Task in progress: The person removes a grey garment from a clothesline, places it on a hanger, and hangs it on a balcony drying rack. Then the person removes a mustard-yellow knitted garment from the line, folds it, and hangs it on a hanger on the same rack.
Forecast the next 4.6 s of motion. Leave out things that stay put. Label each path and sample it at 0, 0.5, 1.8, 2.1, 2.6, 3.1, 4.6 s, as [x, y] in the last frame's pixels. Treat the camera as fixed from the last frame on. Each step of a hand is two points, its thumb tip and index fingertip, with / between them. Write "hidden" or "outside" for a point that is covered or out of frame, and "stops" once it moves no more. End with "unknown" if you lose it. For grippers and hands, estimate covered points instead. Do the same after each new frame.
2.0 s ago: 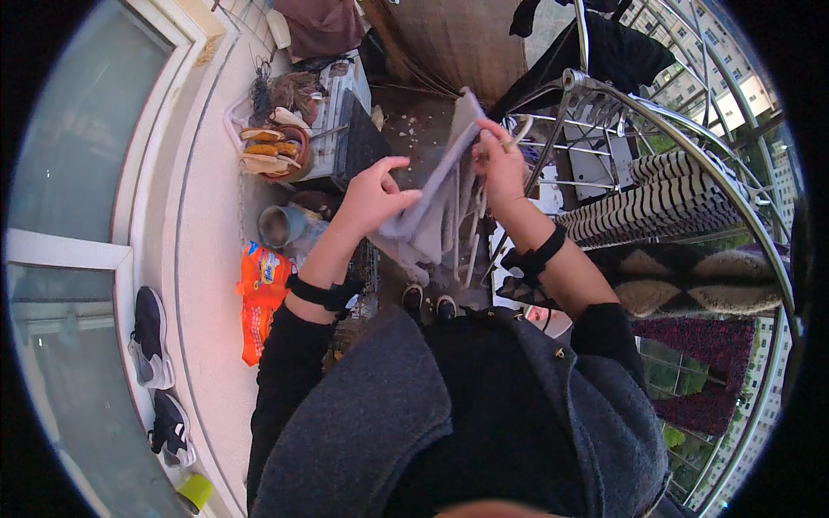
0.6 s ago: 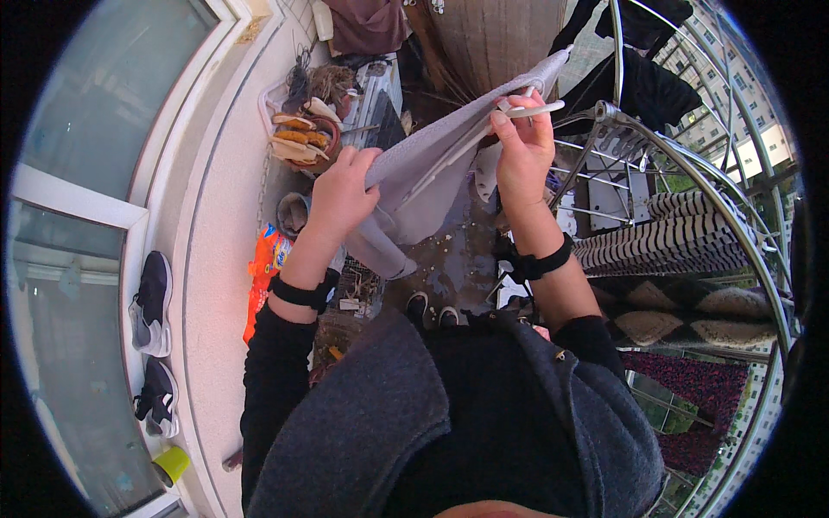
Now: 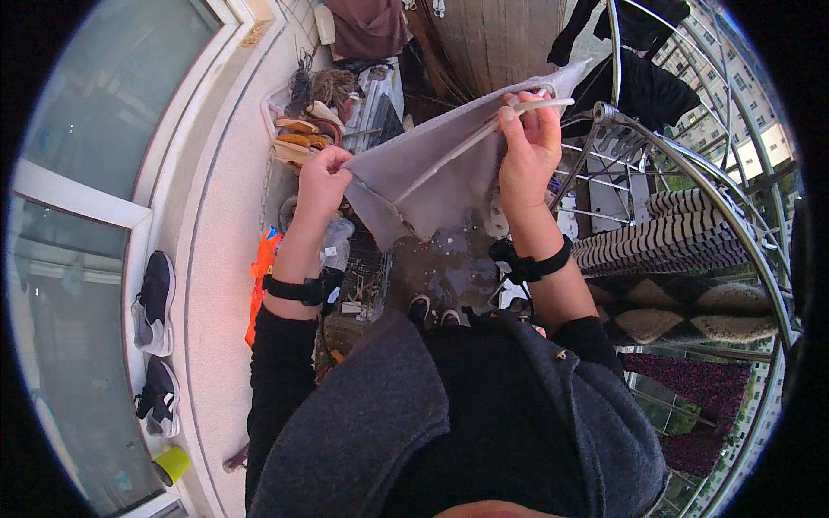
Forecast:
grey knitted garment: [427, 168] [427, 170] [438, 159] [435, 165] [431, 189] [423, 188] [462, 213]
white plastic hanger: [482, 132] [508, 129] [502, 148] [501, 150] [505, 166] [496, 234] [487, 124]
left hand: [351, 173]/[351, 162] [367, 164]/[375, 160] [382, 157]/[393, 138] [393, 182]/[400, 132] [393, 165]/[403, 152] [395, 124]/[408, 121] [455, 190]/[452, 185]
right hand: [503, 113]/[522, 98] [518, 112]/[532, 99] [518, 126]/[526, 100] [518, 126]/[527, 102] [513, 143]/[514, 129] [498, 229]/[494, 226] [494, 139]/[491, 129]

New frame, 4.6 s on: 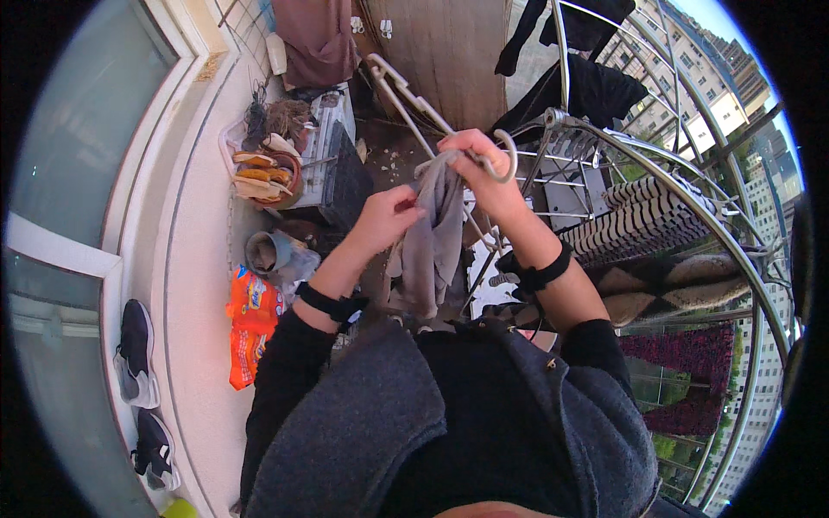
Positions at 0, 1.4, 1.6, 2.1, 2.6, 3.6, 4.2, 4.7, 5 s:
grey knitted garment: [430, 233] [401, 194] [393, 180] [394, 174] [396, 208] [388, 200] [405, 241] [431, 254] [423, 247]
white plastic hanger: [447, 145] [522, 128] [514, 123] [510, 132] [470, 159] [502, 240] [439, 219] [450, 217] [451, 196]
left hand: [421, 211]/[417, 207] [301, 144]/[303, 141] [297, 139]/[300, 135] [301, 150]/[300, 144] [327, 158]/[328, 154] [372, 139]/[374, 129] [413, 189]/[417, 176] [421, 212]/[424, 194] [402, 188]/[407, 172]
right hand: [455, 159]/[451, 149] [531, 102]/[531, 95] [524, 105]/[525, 98] [514, 114]/[516, 106] [475, 170]/[473, 163] [540, 259]/[523, 237] [445, 217]/[435, 204] [461, 215]/[449, 212] [513, 198]/[509, 191]

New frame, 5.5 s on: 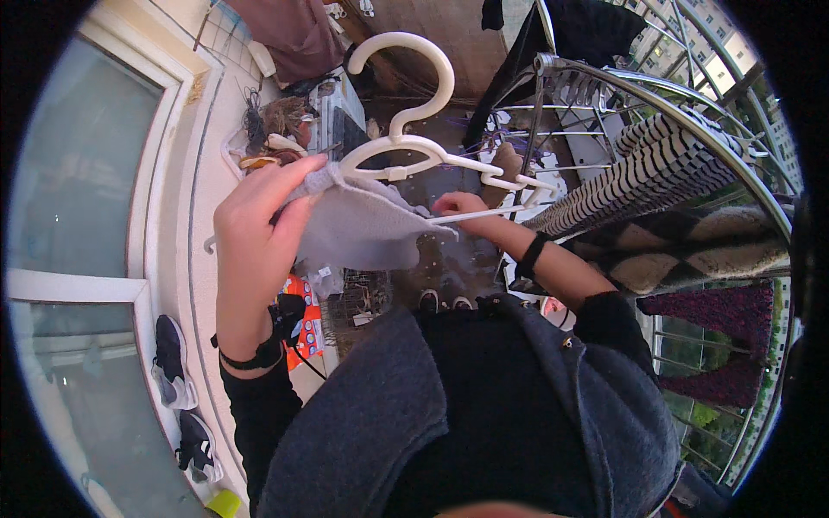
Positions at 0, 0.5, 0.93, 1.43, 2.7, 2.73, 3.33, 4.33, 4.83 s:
grey knitted garment: [365, 223] [332, 249] [382, 217] [373, 185] [395, 209] [394, 206] [418, 191] [547, 286] [622, 384]
white plastic hanger: [395, 175] [293, 190] [322, 203] [341, 154] [394, 176] [395, 174] [430, 167] [601, 301] [663, 397]
left hand: [303, 198]/[316, 161] [230, 232]/[229, 200] [274, 229]/[272, 208] [306, 203]/[299, 191] [287, 198]/[289, 188] [285, 197]/[287, 188] [341, 180]/[342, 168] [429, 165]/[424, 159] [603, 288]/[598, 285]
right hand: [440, 215]/[436, 208] [422, 203]/[426, 204] [434, 126]/[438, 142] [428, 190]/[423, 175] [489, 206]/[495, 190] [491, 206]/[496, 190] [510, 221]/[516, 206] [626, 381]/[643, 377] [656, 447]/[670, 447]

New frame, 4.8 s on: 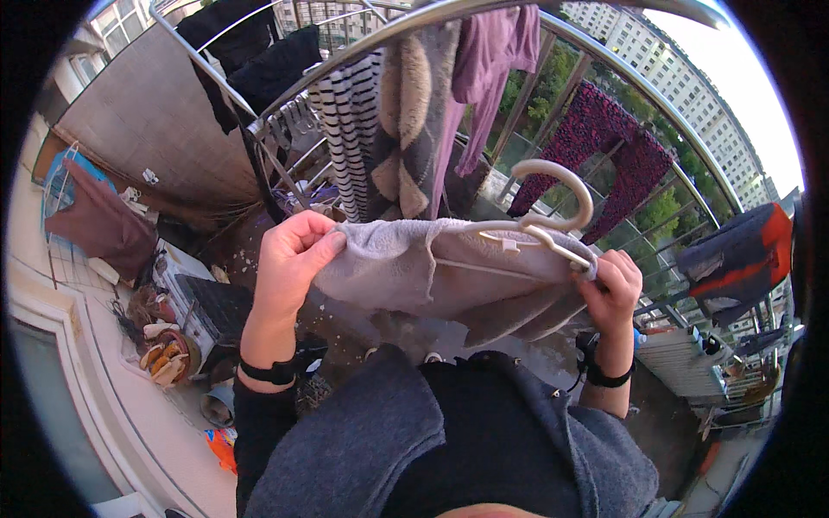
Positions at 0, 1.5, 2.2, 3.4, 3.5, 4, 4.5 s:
grey knitted garment: [447, 275] [614, 160] [592, 134] [580, 123] [582, 126] [562, 130] [545, 169]
white plastic hanger: [505, 243] [708, 100] [654, 62] stops
left hand: [339, 234]/[338, 236] [411, 220]/[413, 213] [415, 251]/[418, 244] [408, 267]/[409, 261] [409, 265]/[410, 259] [410, 265]/[412, 258] [385, 273]/[388, 267]
right hand: [579, 278]/[587, 264] [713, 170]/[720, 163] [683, 123]/[690, 108] [591, 127]/[584, 125] [602, 130]/[595, 126] [588, 166]/[590, 156] [556, 202]/[551, 192]

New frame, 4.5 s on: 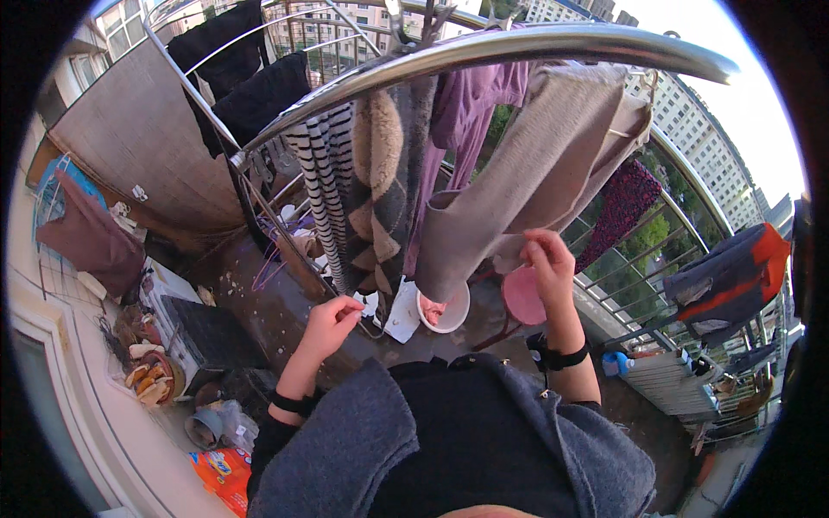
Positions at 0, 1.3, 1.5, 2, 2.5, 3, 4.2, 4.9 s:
left hand: [357, 314]/[360, 308] [311, 308]/[314, 302] [310, 316]/[312, 311] [312, 312]/[312, 308] [346, 310]/[360, 300] [304, 286]/[306, 287] [257, 288]/[257, 282] [263, 291]/[261, 286]
right hand: [530, 246]/[526, 236] [453, 225]/[462, 203] [442, 235]/[459, 202] [402, 276]/[389, 275] [356, 322]/[349, 311] [354, 326]/[342, 305] [294, 302]/[292, 284] [319, 314]/[320, 299]

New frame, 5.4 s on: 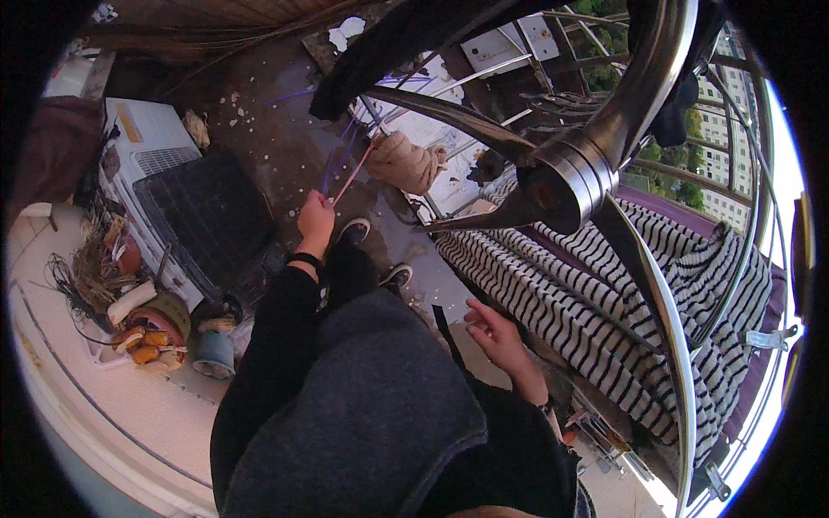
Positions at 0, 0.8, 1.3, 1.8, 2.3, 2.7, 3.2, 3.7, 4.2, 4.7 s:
purple wire hanger: [343, 153] [352, 125] [345, 134] [350, 137] [340, 165] [255, 287] [474, 416] [546, 403] [572, 446] [578, 453]
pink wire hanger: [355, 171] [364, 160] [365, 174] [372, 149] [354, 157] [354, 157] [354, 157] [354, 157] hidden hidden
left hand: [327, 201]/[322, 200] [352, 158]/[338, 128] [376, 153]/[374, 135] [362, 155]/[362, 149] [299, 223]/[297, 222] [252, 266]/[255, 269] [449, 404]/[436, 405] [539, 373]/[527, 372] [574, 400]/[571, 396] [611, 383]/[606, 387]
right hand: [472, 331]/[471, 303] [474, 332]/[475, 306] [473, 331]/[474, 304] [470, 332]/[471, 308] [469, 336]/[467, 312] [472, 362]/[470, 344] [457, 406]/[458, 386] [531, 405]/[534, 397] [544, 459]/[553, 457] [531, 473]/[538, 472]

